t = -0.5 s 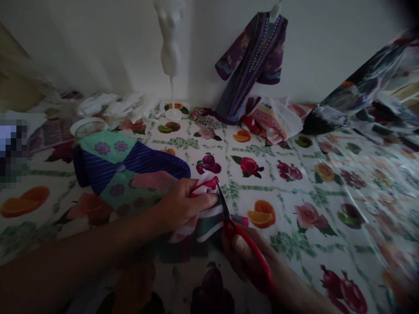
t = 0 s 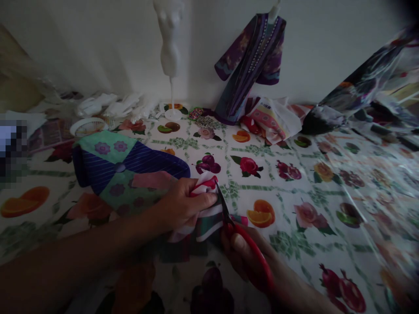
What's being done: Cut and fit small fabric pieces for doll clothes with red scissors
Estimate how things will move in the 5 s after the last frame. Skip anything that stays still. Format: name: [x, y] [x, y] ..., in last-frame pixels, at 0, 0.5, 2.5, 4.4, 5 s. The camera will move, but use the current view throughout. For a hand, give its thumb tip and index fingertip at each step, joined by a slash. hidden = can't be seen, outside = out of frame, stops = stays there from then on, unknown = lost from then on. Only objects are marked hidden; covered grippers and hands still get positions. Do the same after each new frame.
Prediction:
red-handled scissors: [233, 226] [233, 226] hidden hidden [275, 204]
pink, white and green striped fabric: [204, 208] [201, 207] [203, 209] [223, 216] [231, 220]
left hand: [221, 198]/[200, 205] [217, 195]/[207, 202] [221, 195]/[209, 207] [197, 187]/[208, 182] [245, 270]/[207, 282]

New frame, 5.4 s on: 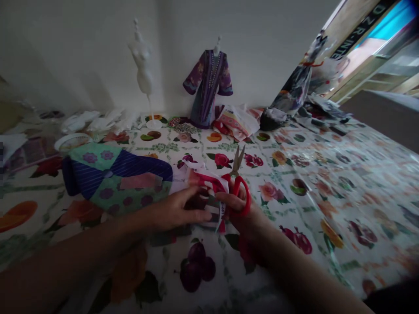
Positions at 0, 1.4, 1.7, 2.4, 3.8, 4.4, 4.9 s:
left hand: [215, 215]/[216, 199] [206, 206]/[205, 204] [203, 196]/[199, 194] [209, 210]/[214, 210] [192, 199]/[190, 200] [208, 235]/[208, 225] [204, 215]/[203, 206]
right hand: [215, 192]/[215, 190] [213, 191]/[213, 194] [214, 190]/[215, 195] [215, 197]/[211, 193] [219, 192]/[213, 182] [222, 195]/[218, 184] [211, 201]/[207, 191]

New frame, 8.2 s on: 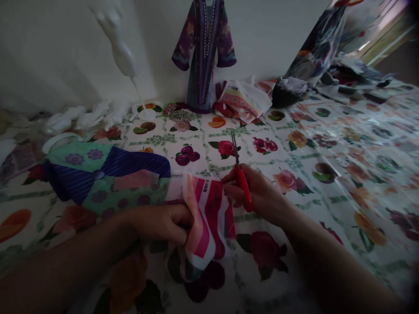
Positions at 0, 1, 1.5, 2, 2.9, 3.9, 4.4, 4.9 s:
red-handled scissors: [240, 172] [243, 169] [236, 177] [250, 161] [253, 161] [257, 159] [267, 156] [265, 156]
pink, white and green striped fabric: [204, 222] [204, 220] [203, 219] [205, 219] [203, 216] [204, 216] [201, 209] [195, 193]
left hand: [192, 252]/[206, 248] [189, 248]/[204, 247] [188, 249]/[205, 247] [189, 247]/[210, 244] [196, 247]/[210, 243] [196, 244]/[213, 243] [188, 214]/[197, 205] unknown
right hand: [225, 185]/[228, 183] [224, 181]/[226, 176] [221, 188]/[226, 185] [230, 173]/[227, 170] [231, 171]/[228, 165] [233, 170]/[233, 163] [241, 165]/[240, 161] [237, 168]/[236, 163]

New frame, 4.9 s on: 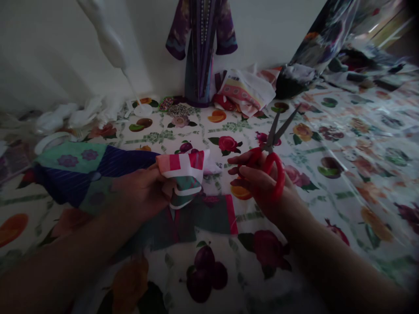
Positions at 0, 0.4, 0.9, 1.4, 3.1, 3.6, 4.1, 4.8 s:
red-handled scissors: [270, 154] [237, 182] [265, 158] [232, 176] [232, 181] [231, 176] [241, 170] [244, 166]
pink, white and green striped fabric: [194, 194] [189, 179] [187, 184] [197, 196] [193, 202] [197, 199] [197, 210] [196, 216]
right hand: [239, 167]/[238, 161] [221, 204]/[219, 201] [239, 164]/[243, 161] [214, 187]/[220, 192] [212, 197]/[217, 197] [215, 191]/[223, 197] [221, 180]/[225, 185] unknown

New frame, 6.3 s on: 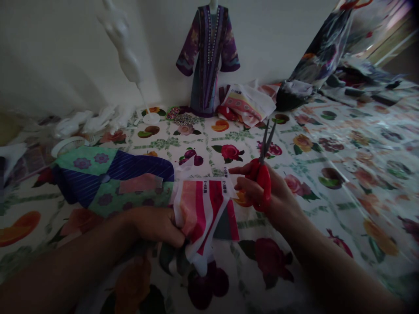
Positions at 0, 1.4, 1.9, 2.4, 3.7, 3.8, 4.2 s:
red-handled scissors: [262, 166] [258, 167] [256, 168] [247, 172] [244, 181] [241, 180] [237, 189]
pink, white and green striped fabric: [199, 218] [200, 218] [198, 218] [198, 221] [201, 204] [201, 204] [204, 208]
right hand: [238, 175]/[238, 173] [234, 178]/[233, 175] [232, 180]/[233, 177] [227, 183]/[233, 184] [226, 200]/[230, 191] [226, 195]/[229, 194] [229, 192]/[236, 216]

